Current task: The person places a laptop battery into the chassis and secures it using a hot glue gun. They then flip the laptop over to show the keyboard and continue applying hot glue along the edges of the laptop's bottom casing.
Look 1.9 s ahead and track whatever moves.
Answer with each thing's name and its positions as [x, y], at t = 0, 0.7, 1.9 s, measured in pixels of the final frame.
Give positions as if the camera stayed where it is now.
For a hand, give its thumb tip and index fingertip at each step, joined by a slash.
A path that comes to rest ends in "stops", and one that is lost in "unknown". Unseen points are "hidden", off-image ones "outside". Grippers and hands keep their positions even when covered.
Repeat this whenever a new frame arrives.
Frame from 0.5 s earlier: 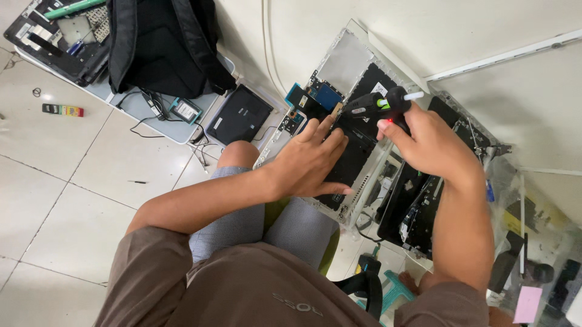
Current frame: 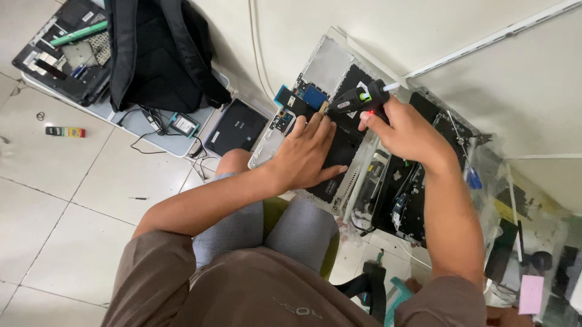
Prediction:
black hot glue gun: [362, 98] [377, 91] [365, 90]
left hand: [347, 175]/[332, 132] [358, 159]/[336, 121] [350, 151]/[335, 116]
right hand: [366, 117]/[371, 121] [379, 110]/[383, 114] [371, 110]/[373, 110]

